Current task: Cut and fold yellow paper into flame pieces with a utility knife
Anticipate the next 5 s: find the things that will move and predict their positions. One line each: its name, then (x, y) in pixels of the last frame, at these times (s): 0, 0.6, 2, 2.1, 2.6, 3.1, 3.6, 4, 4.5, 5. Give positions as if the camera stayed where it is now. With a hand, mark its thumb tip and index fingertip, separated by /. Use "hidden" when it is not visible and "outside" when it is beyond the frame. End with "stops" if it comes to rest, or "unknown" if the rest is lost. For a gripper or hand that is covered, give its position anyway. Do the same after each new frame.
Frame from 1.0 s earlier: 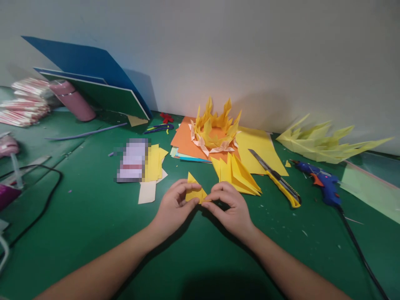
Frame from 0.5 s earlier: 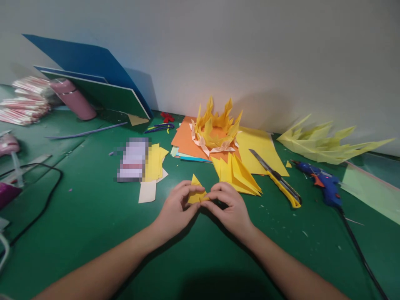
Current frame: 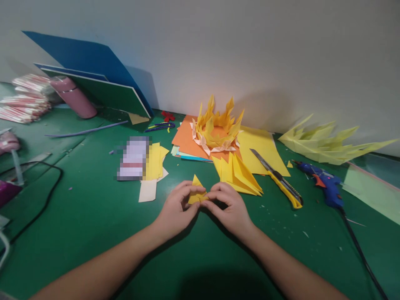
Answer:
folded yellow paper piece: (198, 193) (198, 193) (202, 202) (203, 201) (204, 192) (208, 188) (205, 189) (208, 187) (204, 189) (209, 193)
left hand: (199, 202)/(205, 193) (198, 198)/(205, 194) (198, 202)/(207, 202) (201, 203)/(206, 199) (212, 207)/(198, 186) (206, 203)/(190, 195) (204, 199)/(188, 198) (201, 199)/(195, 200) (204, 197)/(189, 197) (205, 201)/(194, 201)
right hand: (202, 199)/(202, 202) (201, 199)/(207, 201) (204, 199)/(208, 205) (205, 199)/(210, 206) (209, 194)/(215, 201) (213, 189)/(219, 197) (210, 193)/(217, 202) (212, 190)/(217, 200) (208, 193)/(215, 203) (206, 195)/(205, 192)

